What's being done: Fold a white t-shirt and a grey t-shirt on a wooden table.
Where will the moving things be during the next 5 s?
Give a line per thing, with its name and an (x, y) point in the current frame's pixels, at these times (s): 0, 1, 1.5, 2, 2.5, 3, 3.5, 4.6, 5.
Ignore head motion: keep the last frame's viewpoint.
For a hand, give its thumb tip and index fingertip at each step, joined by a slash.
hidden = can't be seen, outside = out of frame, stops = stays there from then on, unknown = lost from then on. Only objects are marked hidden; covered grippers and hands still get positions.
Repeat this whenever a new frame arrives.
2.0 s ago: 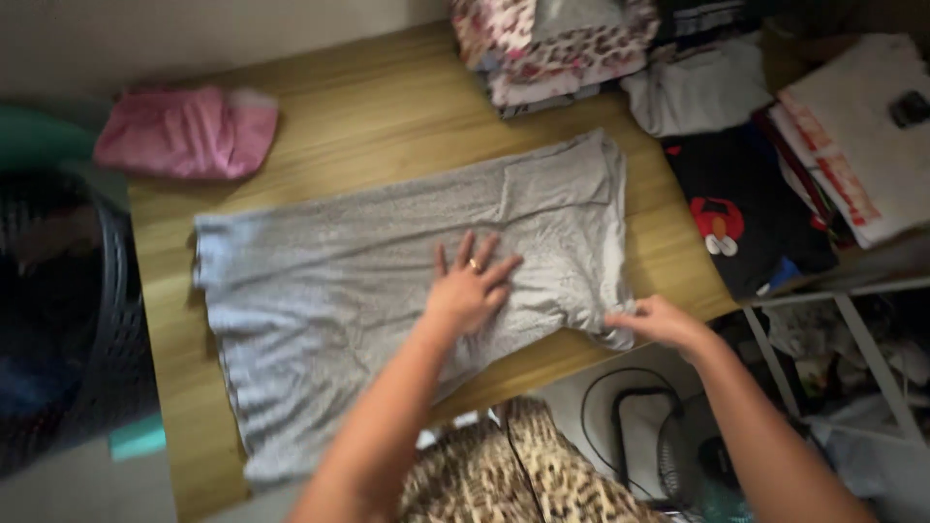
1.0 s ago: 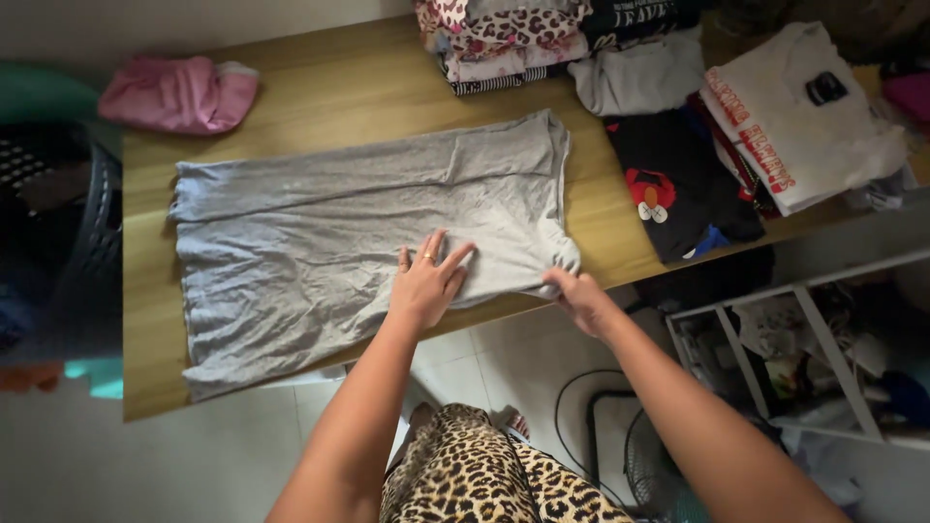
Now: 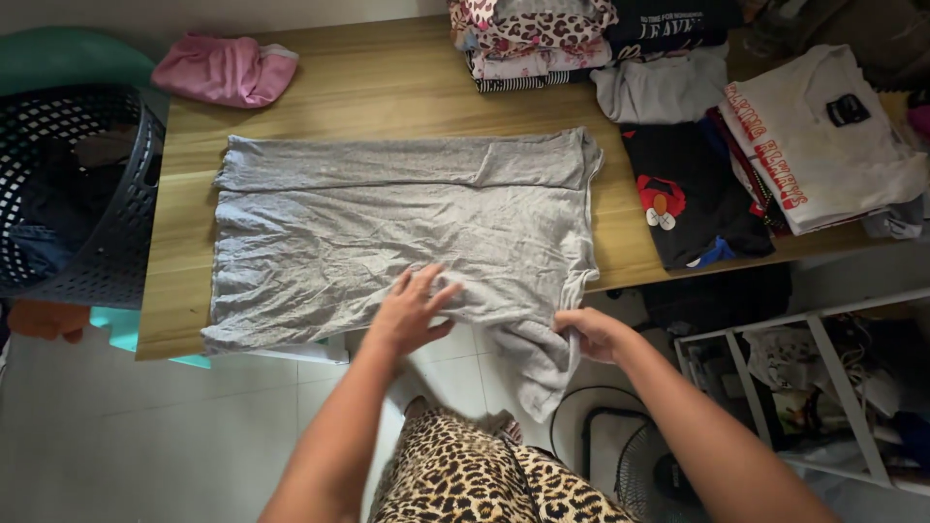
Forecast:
grey t-shirt: (410, 237) (409, 242) (396, 215) (388, 208) (379, 203) (364, 198) (360, 203) (369, 193) (369, 195)
left hand: (451, 325)/(461, 283) (246, 335)/(246, 318) (238, 228)/(239, 219) (247, 229)/(215, 216) (200, 221)/(198, 217) (191, 211)/(197, 193) (429, 153)/(421, 172) (439, 170)/(427, 215) (448, 199)/(434, 200)
right hand: (554, 323)/(555, 325) (579, 281)/(540, 296) (568, 203)/(534, 202) (512, 211)/(527, 193) (476, 212)/(491, 171) (483, 186)/(497, 151) (500, 152)/(501, 148) (517, 185)/(534, 195) (538, 177)/(545, 180)

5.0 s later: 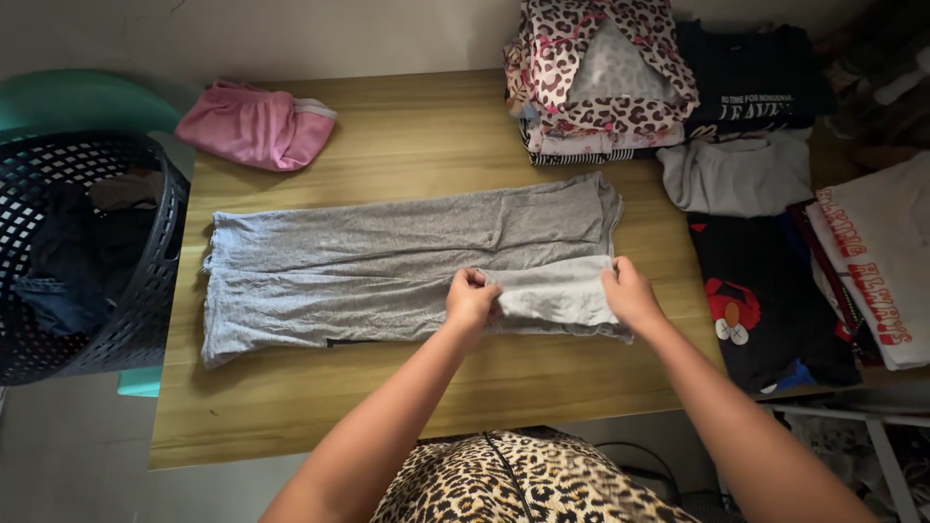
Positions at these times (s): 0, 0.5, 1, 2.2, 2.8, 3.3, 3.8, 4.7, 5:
left hand: (502, 284)/(486, 280) (496, 291)/(481, 277) (489, 275)/(488, 254) (244, 280)/(239, 281) (233, 304)/(220, 295) (222, 292)/(215, 274) (339, 274)/(346, 258) (278, 291)/(274, 274) (240, 299)/(232, 288)
right hand: (604, 267)/(610, 269) (592, 275)/(608, 262) (605, 259)/(613, 250) (510, 304)/(498, 270) (509, 307)/(498, 272) (514, 286)/(506, 257) (536, 251)/(523, 231) (532, 273)/(534, 252) (539, 274)/(542, 261)

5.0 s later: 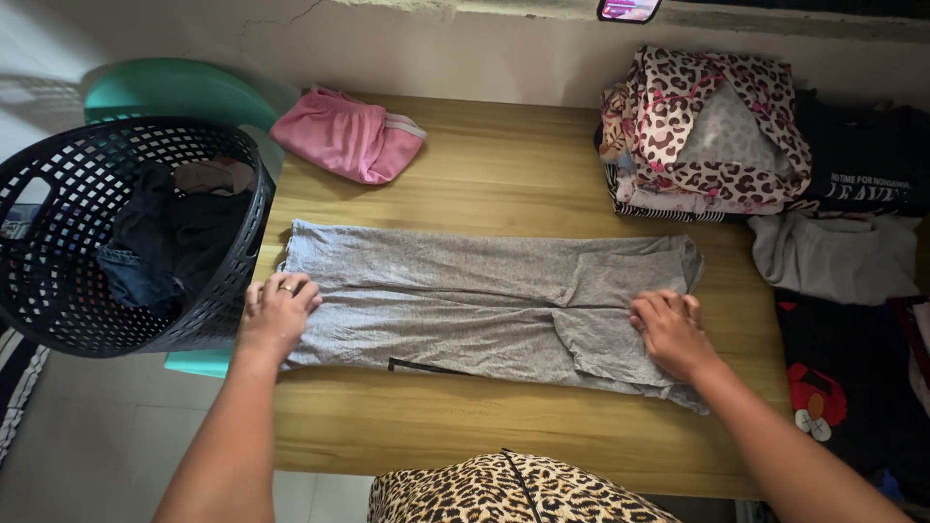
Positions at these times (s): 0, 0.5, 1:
left hand: (323, 303)/(316, 291) (316, 296)/(311, 289) (307, 298)/(294, 296)

